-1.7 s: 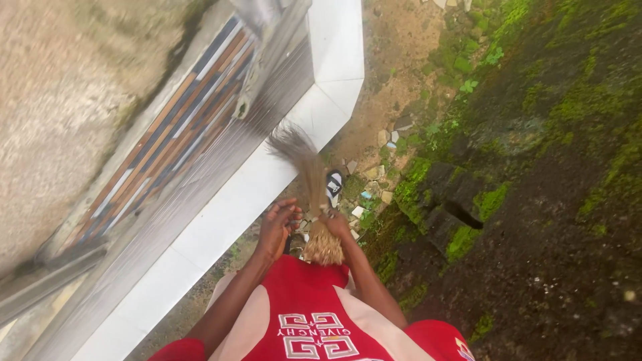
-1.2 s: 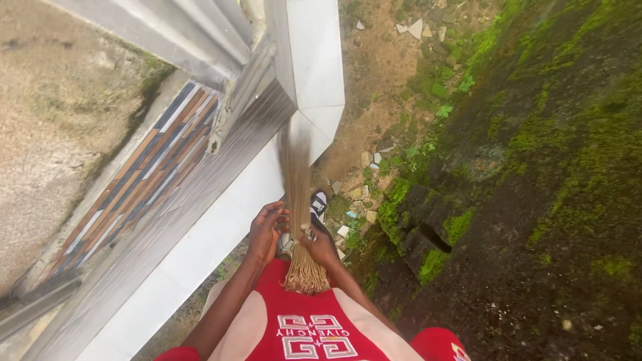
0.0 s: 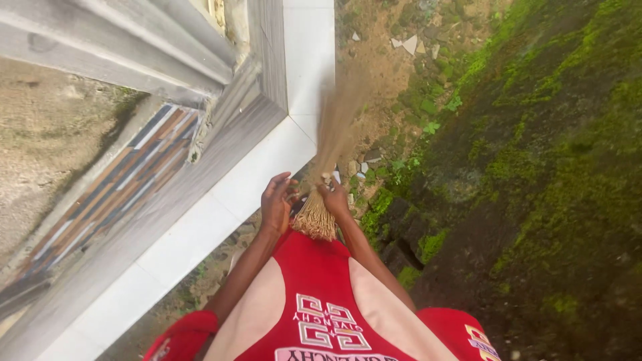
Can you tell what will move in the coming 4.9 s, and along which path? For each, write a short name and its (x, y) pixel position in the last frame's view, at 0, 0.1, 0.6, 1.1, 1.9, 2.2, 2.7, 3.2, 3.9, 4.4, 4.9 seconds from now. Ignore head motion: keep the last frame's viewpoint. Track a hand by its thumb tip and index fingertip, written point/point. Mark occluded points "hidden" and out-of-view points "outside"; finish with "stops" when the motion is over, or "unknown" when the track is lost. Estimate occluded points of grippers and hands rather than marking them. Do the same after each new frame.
straw hand broom: (327, 162) (310, 169) (346, 132) (354, 100) (373, 71) (375, 37) (357, 69) outside outside outside outside
left hand: (286, 182)/(288, 176) (293, 174)/(294, 168) (310, 138)/(311, 133) (304, 118)/(304, 112) (373, 57)/(371, 51) (380, 48)/(378, 42) outside outside outside outside outside
right hand: (318, 186)/(330, 175) (311, 188)/(318, 180) (344, 157)/(348, 148) (356, 121)/(361, 113) (394, 81)/(393, 75) (385, 59)/(387, 52) (394, 65)/(390, 66) outside outside outside outside

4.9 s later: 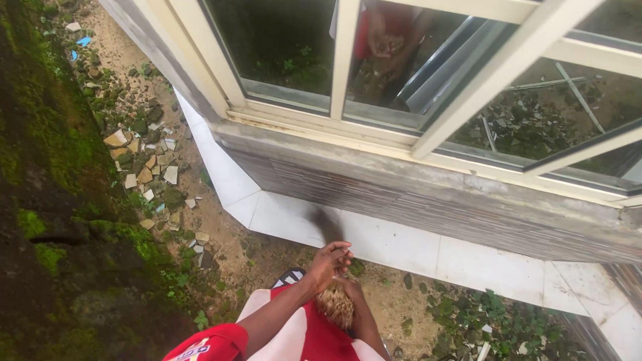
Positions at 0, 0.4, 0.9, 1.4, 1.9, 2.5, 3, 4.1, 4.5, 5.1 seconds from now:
straw hand broom: (337, 275) (379, 279) (396, 286) (336, 287) (372, 278) (436, 294) (440, 298) (457, 303) (465, 316) (467, 328)
left hand: (344, 250)/(348, 246) (332, 255)/(335, 249) (325, 280)/(329, 276) (319, 268)/(324, 263) (342, 264)/(346, 258) (408, 275)/(412, 270) (433, 290)/(438, 288) (470, 303)/(471, 298) (473, 301)/(474, 297) (501, 289)/(498, 282)
right hand: (335, 275)/(338, 279) (371, 289)/(373, 285) (381, 300)/(378, 307) (335, 301)/(334, 302) (362, 297)/(364, 300) (431, 310)/(429, 308) (431, 311)/(435, 314) (455, 322)/(452, 318) (460, 324)/(456, 336) (464, 340)/(456, 343)

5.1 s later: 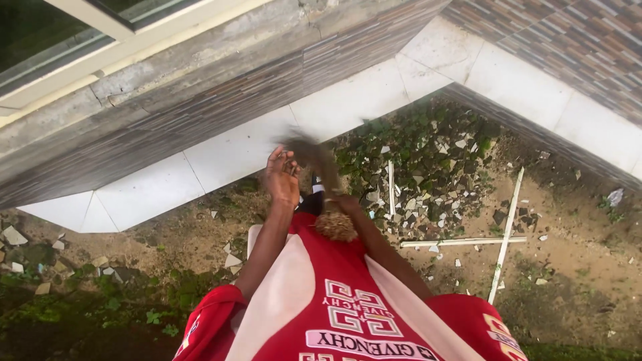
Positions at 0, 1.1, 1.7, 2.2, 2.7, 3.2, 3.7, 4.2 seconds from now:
straw hand broom: (330, 183) (389, 145) (397, 153) (392, 160) (432, 148) (454, 128) (431, 100) (423, 80)
left hand: (284, 154)/(281, 148) (352, 178)/(352, 168) (396, 181)/(390, 170) (427, 180)/(424, 171) (451, 174)/(447, 166) (447, 160)/(443, 152) (455, 110)/(454, 106) (452, 82)/(449, 79)
right hand: (328, 195)/(329, 200) (385, 160)/(392, 159) (403, 163)/(406, 164) (404, 181)/(406, 172) (435, 167)/(438, 155) (438, 149)/(445, 145) (420, 120)/(423, 117) (421, 96)/(420, 96)

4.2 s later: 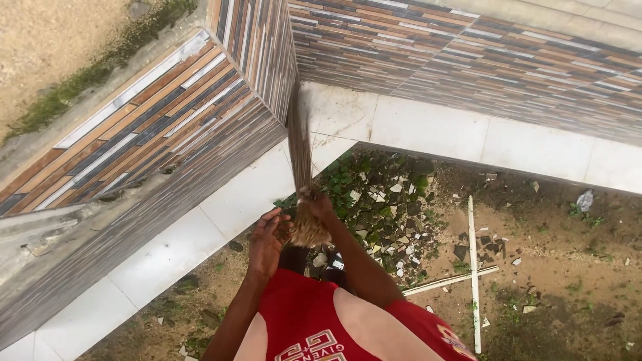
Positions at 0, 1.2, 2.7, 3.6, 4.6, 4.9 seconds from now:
straw hand broom: (303, 172) (320, 169) (326, 189) (408, 193) (440, 200) (412, 183)
left hand: (276, 220)/(280, 211) (277, 213)/(282, 203) (337, 206)/(340, 196) (387, 212)/(388, 203) (449, 217)/(451, 208) (464, 206)/(466, 199)
right hand: (302, 192)/(307, 187) (319, 184)/(318, 181) (329, 215)/(336, 204) (408, 209)/(400, 206) (430, 219)/(432, 212) (408, 196)/(409, 194)

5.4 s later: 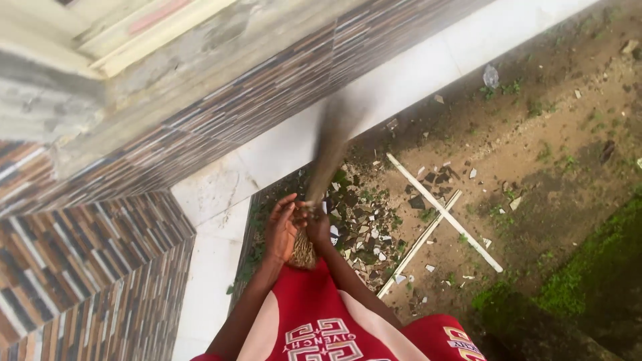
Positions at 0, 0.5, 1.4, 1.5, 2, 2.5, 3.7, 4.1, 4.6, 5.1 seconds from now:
straw hand broom: (318, 186) (316, 162) (345, 141) (338, 142) (363, 133) (389, 124) (453, 106) (452, 105) (449, 77) (470, 73)
left hand: (291, 207)/(294, 197) (296, 165)/(301, 156) (312, 137)/(316, 130) (318, 133)/(322, 125) (363, 115)/(366, 108) (407, 105)/(409, 98) (477, 77)/(479, 71) (493, 59)/(494, 53) (519, 31)/(521, 28) (535, 12)/(536, 11)
right hand: (315, 206)/(320, 200) (307, 185)/(317, 178) (335, 158)/(350, 155) (335, 158)/(349, 155) (359, 149)/(369, 147) (387, 142)/(393, 142) (440, 117)/(438, 119) (441, 116)/(440, 119) (442, 98)/(436, 101) (465, 88)/(459, 91)

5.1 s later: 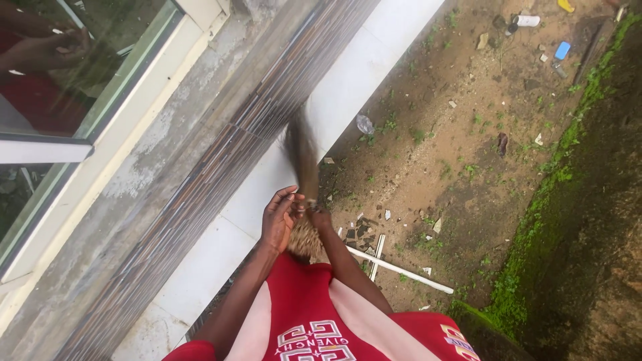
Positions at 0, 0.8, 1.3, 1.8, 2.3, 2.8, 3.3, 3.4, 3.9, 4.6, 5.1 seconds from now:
straw hand broom: (308, 191) (333, 156) (344, 135) (362, 125) (385, 116) (400, 105) (401, 79) (397, 75) (420, 49) (383, 49) (469, 58)
left hand: (289, 198)/(293, 189) (289, 168)/(291, 159) (319, 141)/(320, 132) (350, 126)/(349, 118) (374, 114)/(372, 107) (389, 97)/(388, 88) (416, 58)/(417, 51) (419, 48)/(419, 42) (427, 24)/(427, 19) (432, 9)/(431, 5) (426, 63)/(418, 60)
right hand: (307, 210)/(307, 209) (319, 176)/(333, 172) (333, 154)/(338, 147) (357, 142)/(356, 139) (372, 135)/(371, 132) (390, 119)/(395, 118) (392, 98)/(393, 93) (387, 99)/(387, 92) (409, 68)/(413, 62) (390, 85)/(386, 76) (464, 69)/(467, 72)

